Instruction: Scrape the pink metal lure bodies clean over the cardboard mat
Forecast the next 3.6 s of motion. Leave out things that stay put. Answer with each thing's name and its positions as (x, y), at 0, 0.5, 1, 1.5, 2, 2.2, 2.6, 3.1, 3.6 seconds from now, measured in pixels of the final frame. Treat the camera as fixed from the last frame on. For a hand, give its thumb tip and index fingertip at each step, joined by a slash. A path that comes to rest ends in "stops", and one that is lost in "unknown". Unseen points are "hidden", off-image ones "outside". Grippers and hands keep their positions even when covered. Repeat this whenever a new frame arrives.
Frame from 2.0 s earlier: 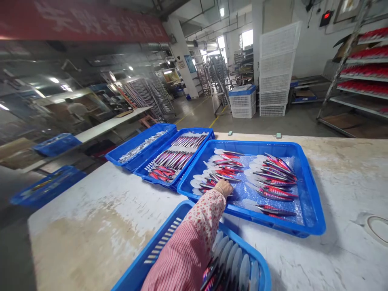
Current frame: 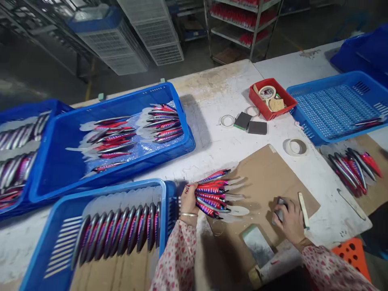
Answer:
pink lure with dark back: hidden hidden hidden hidden (245, 254) (248, 244) (252, 243) (253, 243) (253, 246)
small gray sanding sponge: (281, 210) (280, 207) (275, 199) (272, 199) (275, 199) (278, 205) (265, 233) (269, 221) (265, 233)
left hand: (198, 182)/(195, 185) (187, 192)/(187, 191) unknown
right hand: (275, 211)/(276, 209) (275, 208)/(276, 205) (272, 200)/(272, 196) (270, 199)/(270, 194) (272, 200)/(272, 195) (275, 204)/(274, 199) (261, 233)/(261, 228) (262, 227)/(262, 222) (261, 225)/(260, 221)

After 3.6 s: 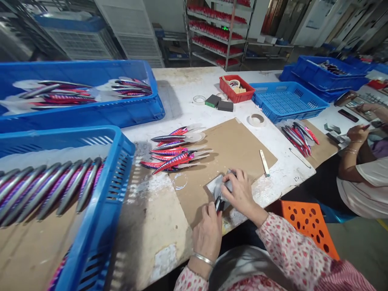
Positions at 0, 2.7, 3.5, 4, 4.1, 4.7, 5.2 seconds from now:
pink lure with dark back: (218, 205) hidden (215, 203) (215, 206) (214, 203) (207, 201) (205, 201)
small gray sanding sponge: (229, 185) (221, 180) (228, 169) (225, 189) (227, 175) (233, 172) (216, 178)
right hand: (224, 178)/(224, 174) (214, 183)/(216, 176) (223, 178)/(221, 170) (221, 183)/(219, 175) (224, 178)/(223, 170) (221, 178)/(222, 167) (214, 182)/(212, 173)

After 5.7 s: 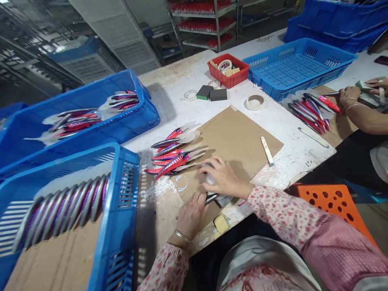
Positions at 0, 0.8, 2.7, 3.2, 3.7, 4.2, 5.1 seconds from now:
pink lure with dark back: (209, 199) (210, 198) (224, 205) (223, 201) stops
small gray sanding sponge: (209, 175) (222, 172) (228, 180) (234, 160) (230, 181) (235, 163) (244, 158)
left hand: (206, 202)/(206, 199) (206, 202)/(206, 199) (226, 209)/(226, 195) (225, 207)/(224, 194) (225, 207)/(224, 193) (224, 207)/(223, 194) (222, 210)/(220, 192)
right hand: (209, 182)/(205, 173) (213, 181)/(209, 171) (223, 175)/(223, 167) (227, 169)/(226, 161) (228, 177)/(226, 168) (228, 173)/(227, 164) (238, 163)/(237, 155)

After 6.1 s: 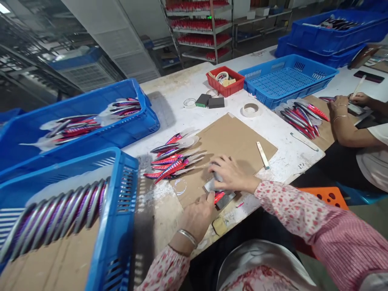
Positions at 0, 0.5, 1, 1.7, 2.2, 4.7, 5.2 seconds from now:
pink lure with dark back: (218, 197) (218, 196) (216, 198) (218, 197) (220, 198) (83, 286) (83, 286)
pink lure with dark back: hidden hidden hidden hidden hidden (174, 165) (209, 185)
small gray sanding sponge: (218, 174) (229, 170) (212, 175) (224, 168) (221, 174) (247, 163) (242, 163)
left hand: (208, 204)/(211, 196) (208, 204)/(212, 194) (208, 204)/(210, 196) (211, 208)/(212, 194) (214, 208)/(214, 193) (180, 169)/(177, 161) (216, 196)/(208, 183)
right hand: (216, 181)/(212, 173) (222, 177)/(220, 170) (212, 178)/(211, 170) (215, 174)/(219, 162) (216, 175)/(216, 165) (242, 163)/(245, 157) unknown

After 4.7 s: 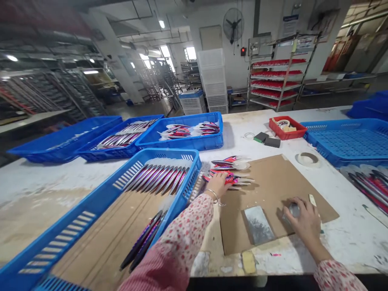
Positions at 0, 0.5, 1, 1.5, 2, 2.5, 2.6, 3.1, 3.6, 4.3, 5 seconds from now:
pink lure with dark back: (227, 179) (250, 211) (255, 234) (257, 239) (257, 238) (257, 237) (256, 236) (256, 239) (255, 237) (254, 239) (245, 227)
small gray sanding sponge: (294, 210) (288, 206) (281, 201) (267, 214) (272, 207) (267, 216) (273, 202) (266, 217) (271, 205) (264, 215) (273, 208)
left hand: (230, 184)/(230, 176) (255, 225)/(248, 208) (257, 245)/(254, 235) (257, 245)/(254, 233) (257, 246)/(253, 234) (257, 247)/(254, 235) (256, 246)/(253, 234) (256, 246)/(253, 235) (256, 246)/(253, 234) (255, 244)/(253, 234) (244, 230)/(242, 225)

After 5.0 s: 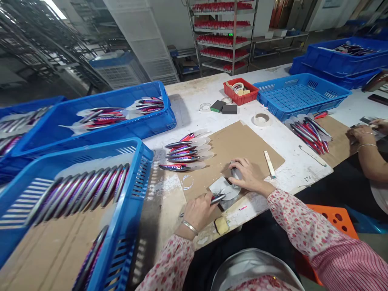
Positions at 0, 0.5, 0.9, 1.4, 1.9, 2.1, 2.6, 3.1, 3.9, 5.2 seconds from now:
small gray sanding sponge: (236, 174) (234, 176) (231, 176) (213, 180) (231, 178) (213, 181) (232, 176) (217, 179) (214, 180) (225, 175)
right hand: (232, 178)/(230, 169) (224, 182)/(221, 173) (223, 182)/(219, 174) (216, 185)/(212, 175) (221, 183)/(217, 175) (215, 185)/(211, 176) (222, 182)/(219, 174) (217, 183)/(214, 174) (215, 184)/(212, 175) (219, 180)/(218, 171)

